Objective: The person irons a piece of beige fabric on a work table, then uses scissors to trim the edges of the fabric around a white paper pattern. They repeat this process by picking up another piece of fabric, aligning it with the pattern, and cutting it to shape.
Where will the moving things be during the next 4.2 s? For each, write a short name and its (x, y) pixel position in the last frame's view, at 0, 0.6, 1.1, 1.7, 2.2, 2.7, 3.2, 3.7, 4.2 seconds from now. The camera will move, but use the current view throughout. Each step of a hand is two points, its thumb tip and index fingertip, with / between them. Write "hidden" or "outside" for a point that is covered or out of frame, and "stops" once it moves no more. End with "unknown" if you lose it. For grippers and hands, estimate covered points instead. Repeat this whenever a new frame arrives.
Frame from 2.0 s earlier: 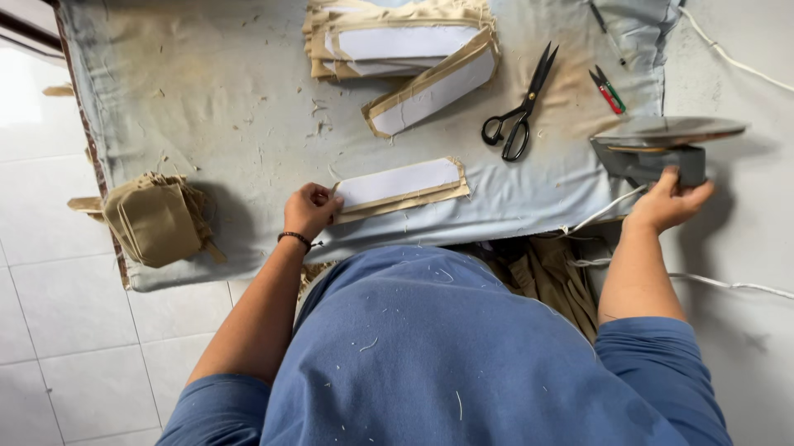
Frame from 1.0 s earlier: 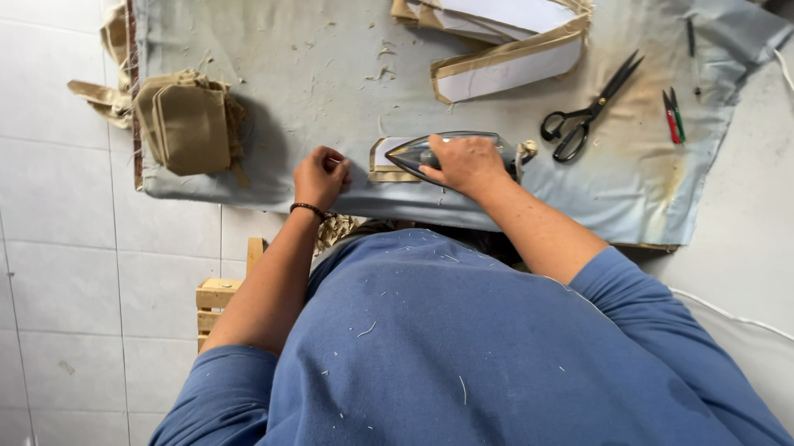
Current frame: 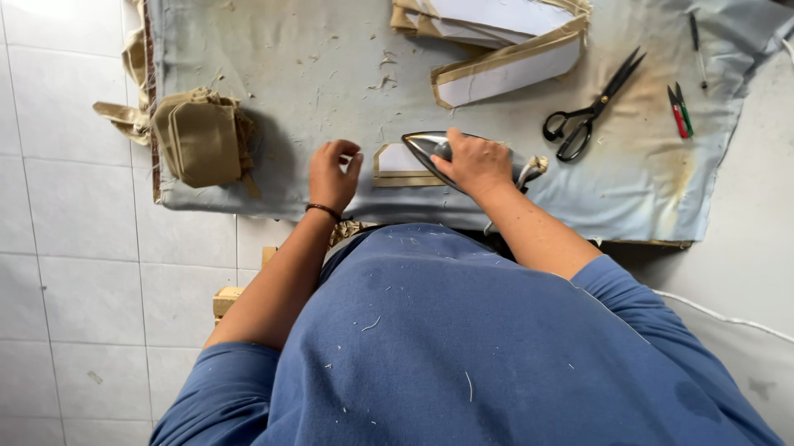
grey clothes iron: (462, 162) (576, 178) (674, 170) (663, 179) stops
beige fabric piece with white backing: (404, 166) (537, 152) (618, 134) outside outside hidden hidden hidden hidden
left hand: (358, 155)/(357, 150) (443, 166)/(440, 141) (470, 149)/(466, 138) (481, 90)/(511, 82) (507, 164)/(521, 106) (509, 175)/(526, 121) (531, 120)/(508, 135) (537, 153)/(526, 154) (556, 157)/(557, 129)
right hand: (435, 159)/(459, 151) (555, 160)/(580, 166) (628, 138)/(677, 127) (524, 150)/(524, 142) (521, 154)/(525, 158) (530, 153)/(533, 153) (543, 148)/(559, 161) (567, 129)/(587, 122) (601, 118)/(606, 117)

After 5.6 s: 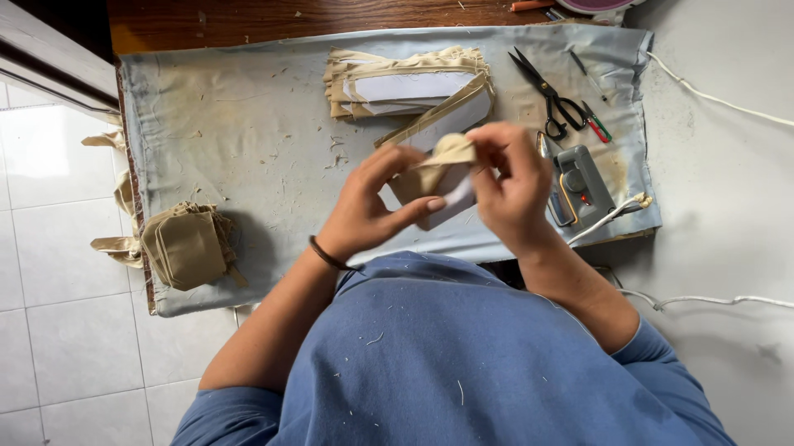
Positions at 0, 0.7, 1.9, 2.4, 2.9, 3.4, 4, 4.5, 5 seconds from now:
beige fabric piece with white backing: (437, 180) (408, 148) (385, 162) (384, 157) (390, 161) (426, 180) (445, 131) (425, 151) (391, 144)
left hand: (444, 202)/(431, 165) (381, 131)/(371, 124) (404, 154)/(360, 131) (393, 154)/(355, 124) (401, 161)/(364, 126) (429, 216)/(419, 141) (403, 156)/(385, 160) (409, 144)/(404, 140) (348, 121)/(371, 108)
right hand: (475, 144)/(476, 137) (467, 160)/(467, 153) (408, 165)/(407, 155) unknown

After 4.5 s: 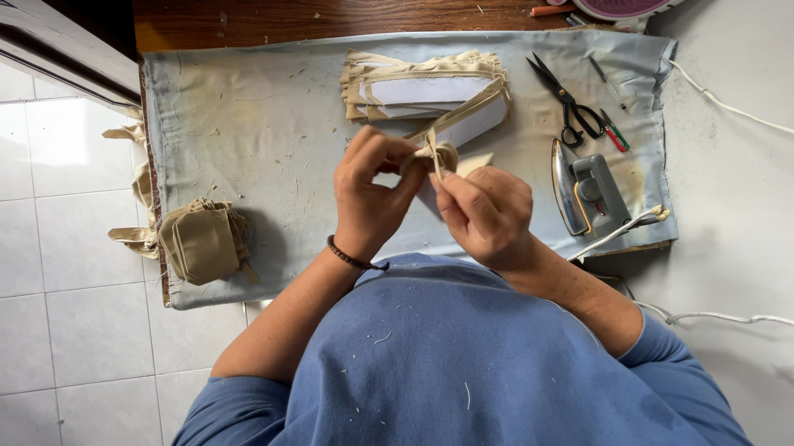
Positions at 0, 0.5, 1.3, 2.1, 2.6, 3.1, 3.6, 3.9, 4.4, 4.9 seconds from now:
beige fabric piece with white backing: (438, 164) (405, 156) (409, 152) (422, 168) (427, 169) (428, 172) (434, 158) (444, 170) (423, 174) (408, 150)
left hand: (421, 155)/(417, 151) (363, 133)/(386, 120) (340, 124)/(318, 115) (344, 146)/(364, 134) (340, 151)/(347, 135) (340, 150)/(348, 140) (375, 149)/(353, 116) (423, 158)/(432, 138) (391, 140)/(394, 135) (314, 136)/(320, 137)
right hand: (438, 175)/(441, 174) (424, 179)/(440, 158) (524, 147)/(484, 142) (497, 165)/(510, 142) (511, 145)/(519, 130) (517, 150)/(516, 142) (492, 136)/(503, 128) (461, 127)/(460, 115) (428, 171)/(437, 159) (489, 128)/(486, 133)

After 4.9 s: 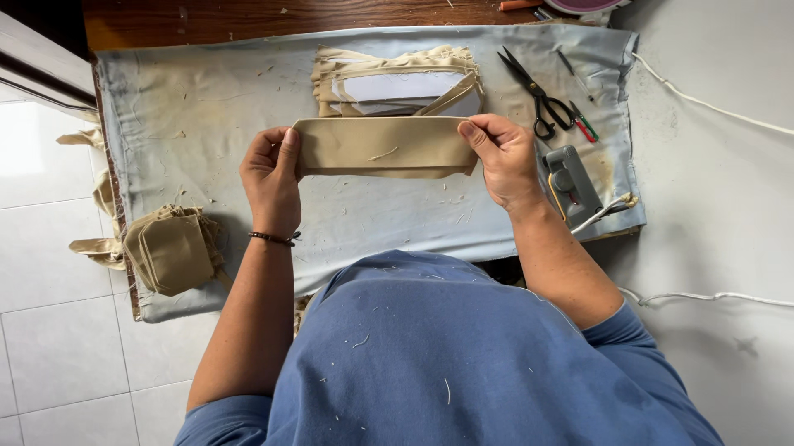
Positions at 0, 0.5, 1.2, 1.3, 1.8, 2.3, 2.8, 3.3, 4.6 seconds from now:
beige fabric piece with white backing: (385, 146) (391, 153) (343, 153) (337, 151) (242, 127) stops
beige fabric piece with white backing: (449, 99) (449, 99) (449, 99) (449, 99) (449, 99) (410, 133) (375, 149) (406, 162) (350, 162)
left hand: (286, 135)/(292, 135) (296, 150)/(293, 146) (252, 167)/(255, 167) (253, 173)/(257, 173) (225, 181)/(224, 185) (263, 187)/(247, 174) (374, 183)/(350, 170) (403, 187)/(400, 170) (342, 150)/(329, 143)
right hand: (465, 122)/(462, 127) (449, 137)/(459, 130) (402, 133)/(413, 132) (393, 121)/(402, 119) (309, 75)/(304, 72) (411, 129)/(403, 117) (386, 158)/(391, 150) (416, 115)/(419, 113) (551, 104)/(554, 103)

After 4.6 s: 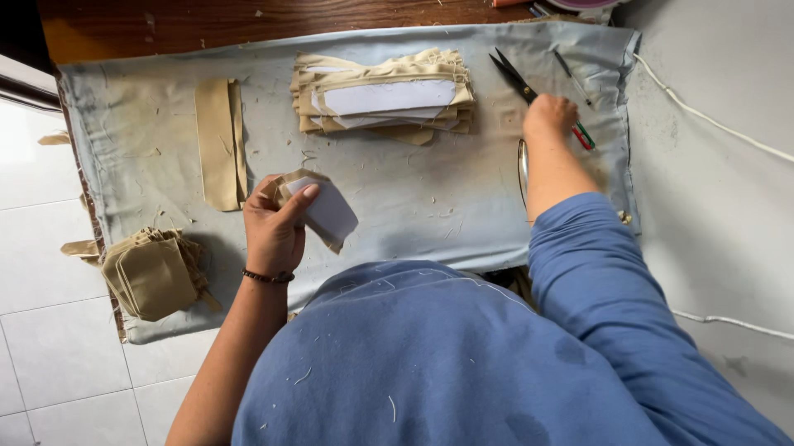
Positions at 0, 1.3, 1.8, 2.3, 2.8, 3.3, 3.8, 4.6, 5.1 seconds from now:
large black scissors: (531, 97) (417, 213) (416, 219) (418, 222) (415, 227) (420, 202) (417, 190) (408, 201) (419, 192)
beige fabric piece with white backing: (320, 208) (332, 241) (331, 251) (330, 251) (334, 260) (326, 253) (319, 246) (360, 238) (367, 255)
left hand: (314, 188)/(300, 181) (354, 215)/(348, 215) (355, 225)/(350, 227) (341, 220)/(339, 226) (346, 230)/(340, 246) (327, 213)/(327, 221) (271, 195)/(283, 192) (328, 217)/(300, 182) (380, 228)/(372, 214)
right hand: (545, 110)/(548, 109) (431, 259)/(458, 228) (436, 261)/(463, 238) (437, 259)/(466, 240) (431, 263)/(459, 243) (430, 235)/(458, 227) (436, 217)/(439, 205) (399, 221)/(397, 218) (441, 230)/(447, 215)

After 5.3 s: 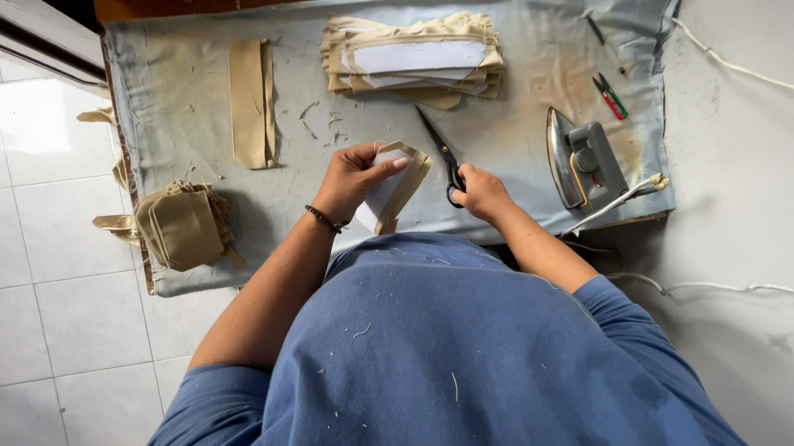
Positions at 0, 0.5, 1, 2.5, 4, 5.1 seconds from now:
large black scissors: (445, 154) (457, 166) (459, 172) (458, 176) (469, 180) (468, 178)
beige fabric piece with white backing: (395, 185) (380, 182) (380, 196) (383, 180) (383, 192) (383, 205)
left hand: (407, 165)/(399, 161) (386, 156)/(380, 154) (403, 174)/(401, 169) (388, 151)/(387, 148) (400, 170)/(396, 172) (408, 190)/(399, 198)
right hand: (454, 194)/(462, 177) (460, 218)/(467, 195) (475, 220)/(499, 191) (475, 222)/(506, 208) (483, 223)/(513, 208) (488, 212)/(532, 191)

